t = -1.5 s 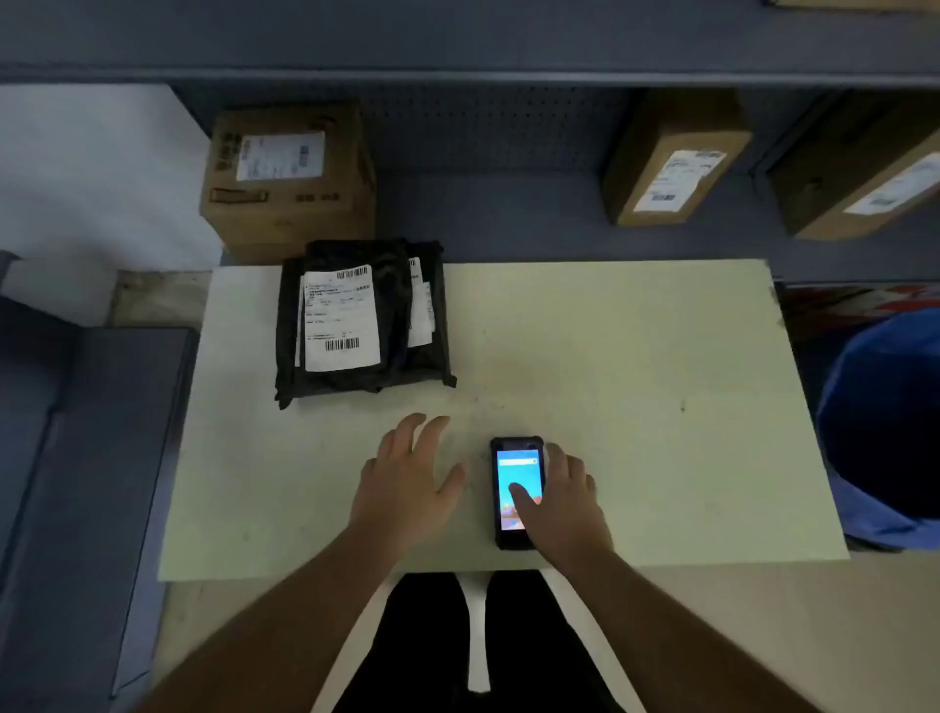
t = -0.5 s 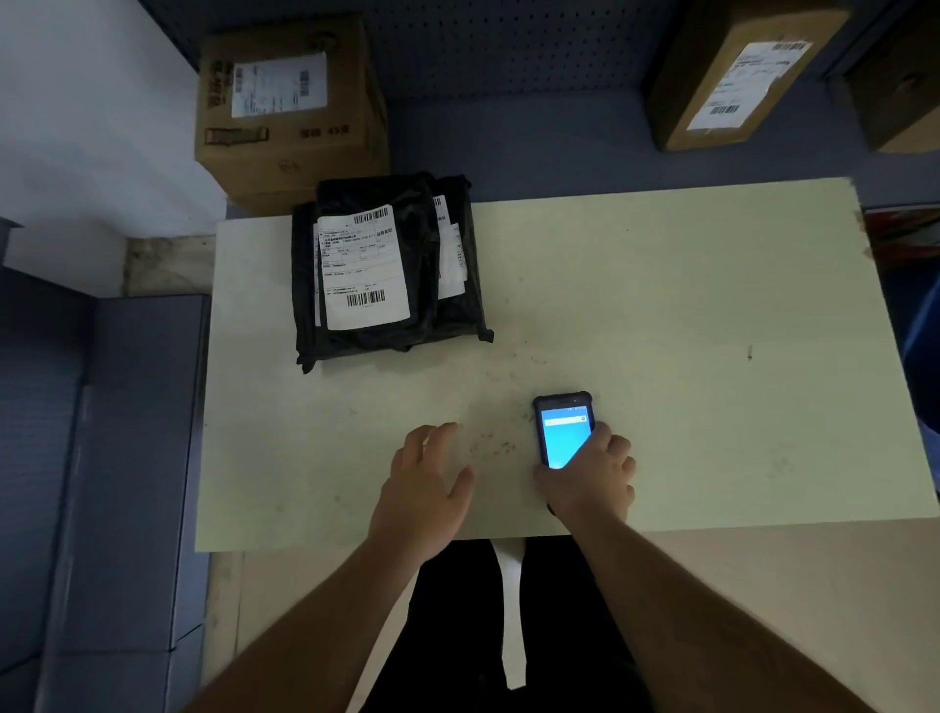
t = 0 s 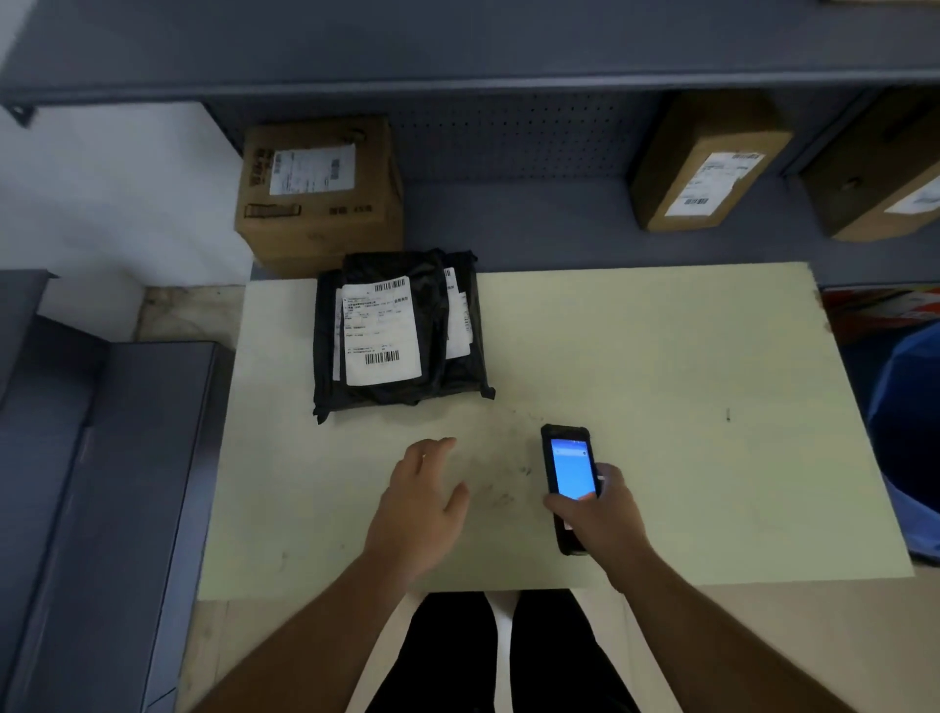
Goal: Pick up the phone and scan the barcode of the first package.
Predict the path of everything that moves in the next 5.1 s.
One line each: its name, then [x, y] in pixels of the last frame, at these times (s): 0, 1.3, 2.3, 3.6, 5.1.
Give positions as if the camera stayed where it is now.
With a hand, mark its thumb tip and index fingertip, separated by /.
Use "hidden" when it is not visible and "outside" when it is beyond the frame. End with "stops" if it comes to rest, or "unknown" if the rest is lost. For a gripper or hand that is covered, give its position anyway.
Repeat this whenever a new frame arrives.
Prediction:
black handheld scanner phone: [573, 488] [513, 440] [552, 453] [571, 465] [761, 457]
small black labeled mailer bag: [391, 326] [392, 322] [422, 323] [455, 322] [637, 344]
left hand: [461, 480]/[451, 436] [425, 357]/[346, 342] [402, 332]/[397, 339] [453, 358]/[444, 336] [638, 359]/[636, 358]
right hand: [549, 504]/[585, 470] [491, 466]/[525, 416] [532, 477]/[563, 427] [552, 498]/[587, 454] [729, 480]/[770, 442]

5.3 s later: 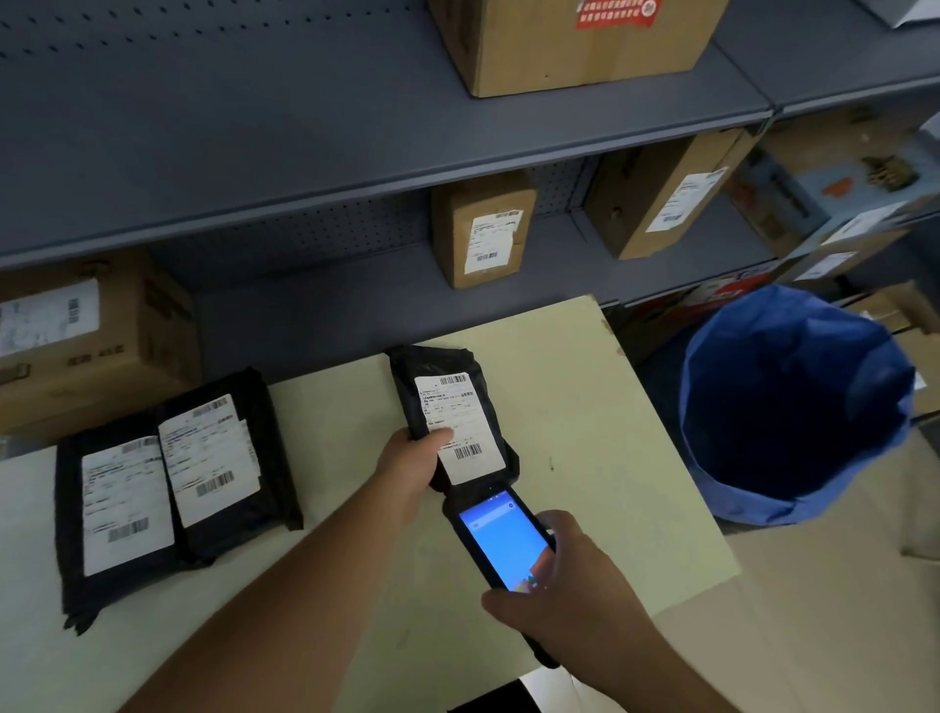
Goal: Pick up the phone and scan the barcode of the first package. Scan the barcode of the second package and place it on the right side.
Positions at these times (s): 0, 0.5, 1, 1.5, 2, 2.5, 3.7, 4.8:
black handheld scanner phone: [515, 560] [537, 542] [508, 551] [374, 591] [256, 638] [213, 638] [267, 641] [245, 683]
small black labeled mailer bag: [452, 420] [484, 394] [494, 386] stops
wide black labeled mailer bag: [120, 515] [120, 515] [120, 515] [120, 515] [120, 515] [120, 515] [134, 505] [87, 504]
left hand: [450, 432]/[446, 432] [476, 413]/[458, 401] [463, 423]/[434, 400] [323, 464]/[302, 434] [157, 514]/[134, 489] [124, 517]/[64, 544] [134, 511]/[84, 540] [89, 530]/[60, 516]
right hand: [490, 596]/[525, 524] [514, 576]/[549, 504] [483, 588]/[517, 514] [342, 650]/[387, 553] [215, 704]/[277, 592] [168, 701]/[243, 583] [227, 689]/[293, 579] outside/[273, 633]

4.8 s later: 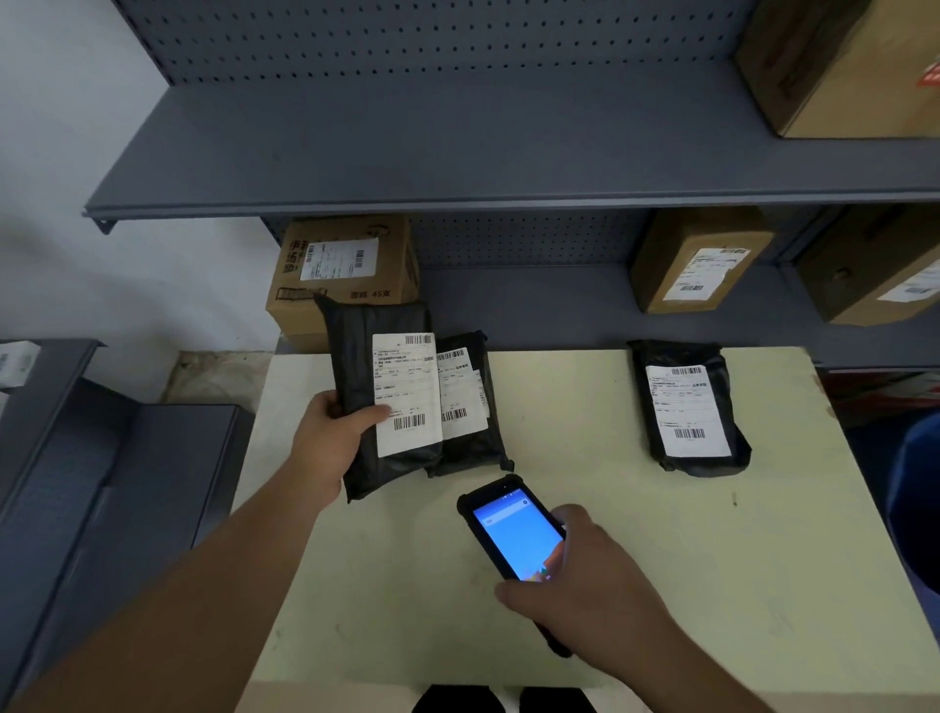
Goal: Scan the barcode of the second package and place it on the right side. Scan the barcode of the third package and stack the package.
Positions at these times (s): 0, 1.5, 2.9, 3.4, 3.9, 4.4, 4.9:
black handheld scanner phone: [526, 553] [588, 528] [721, 508] [750, 518] [717, 525] [610, 527] [570, 534]
wide black labeled mailer bag: [385, 394] [488, 374] [606, 407] [622, 404] stops
left hand: [395, 410]/[365, 397] [488, 390]/[463, 368] [610, 409]/[600, 420] [628, 399]/[606, 413] [600, 402]/[575, 403] [470, 408]/[449, 395] [471, 424]/[422, 436]
right hand: [502, 586]/[542, 527] [565, 549]/[606, 518] [700, 521]/[731, 498] [732, 530]/[766, 502] [697, 538]/[734, 507] [590, 552]/[622, 516] [546, 553]/[584, 514]

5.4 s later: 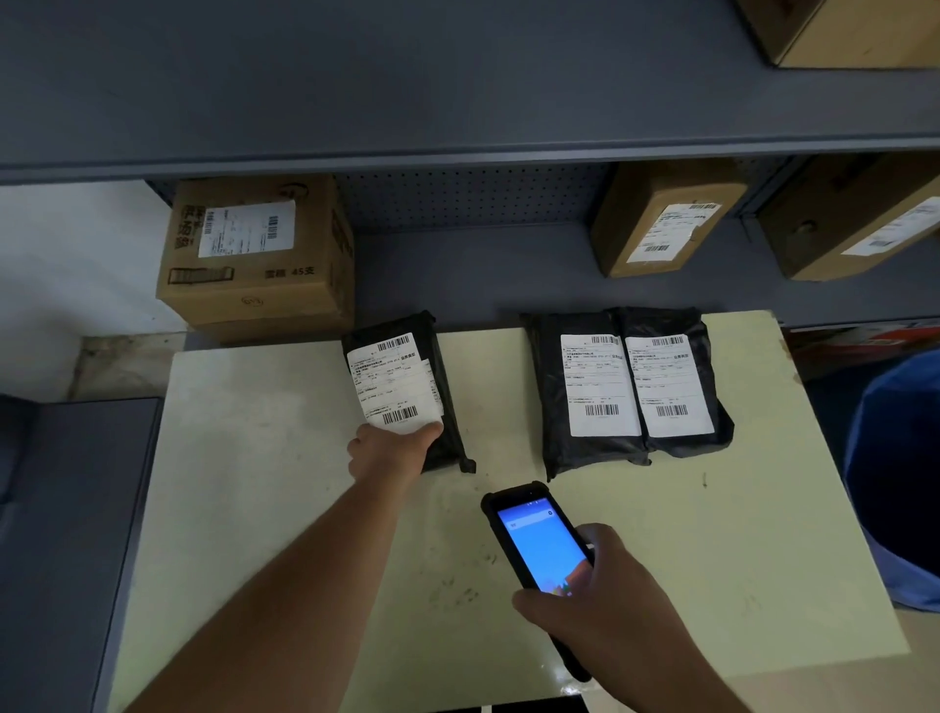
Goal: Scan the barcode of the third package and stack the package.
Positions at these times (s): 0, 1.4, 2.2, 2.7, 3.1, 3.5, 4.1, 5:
black handheld scanner phone: [548, 567] [595, 587] [544, 557] [542, 558] [569, 563] [661, 558] [764, 552] [759, 547]
black mailer bag with overlapping labels: [402, 393] [431, 410] [440, 376] [444, 372] [459, 370] [541, 365] [629, 366] [653, 368]
left hand: [440, 421]/[377, 434] [441, 463]/[425, 444] [438, 455]/[402, 403] [444, 449]/[406, 396] [466, 448]/[427, 399] [556, 435]/[530, 399] [644, 422]/[626, 397] [661, 410]/[639, 399]
right hand: [523, 593]/[565, 531] [566, 624]/[601, 560] [513, 593]/[561, 547] [510, 582]/[560, 546] [542, 590]/[587, 554] [635, 577]/[672, 545] [735, 565]/[787, 548] [746, 566]/[775, 538]

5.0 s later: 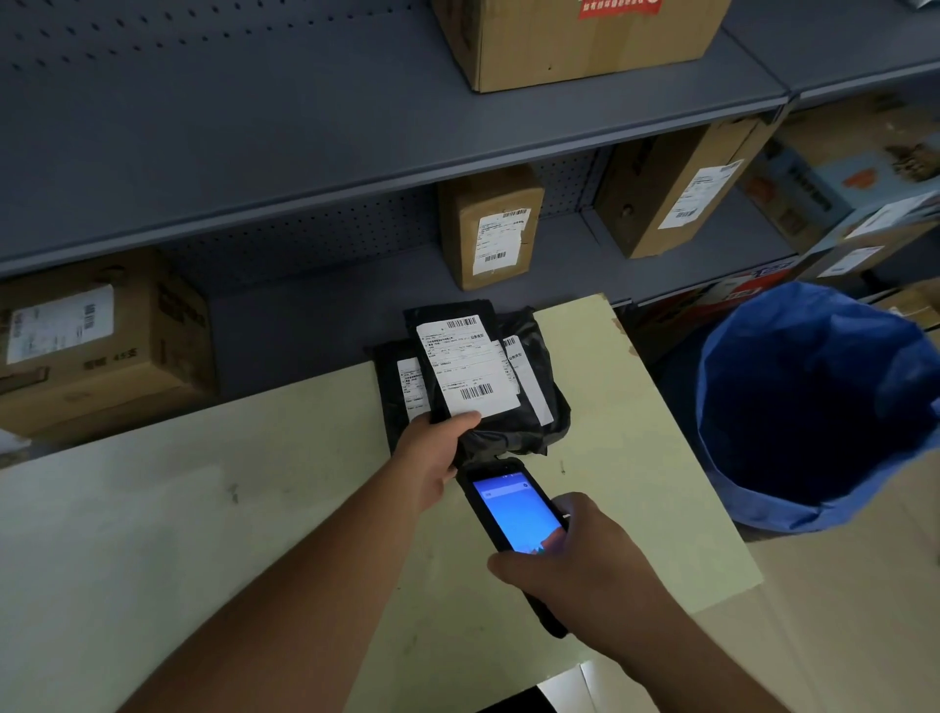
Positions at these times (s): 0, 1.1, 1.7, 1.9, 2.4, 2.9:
black handheld scanner phone: [523, 535] [385, 626] [402, 658] [403, 657] [404, 646] [405, 641]
left hand: [480, 416]/[469, 408] [315, 559]/[299, 535] [300, 631]/[286, 600] [297, 639]/[285, 607] [290, 658]/[281, 624] [285, 662]/[279, 626]
right hand: [504, 558]/[543, 521] [350, 657]/[404, 617] [372, 691]/[424, 642] [370, 690]/[426, 635] [373, 678]/[431, 627] [374, 673]/[433, 622]

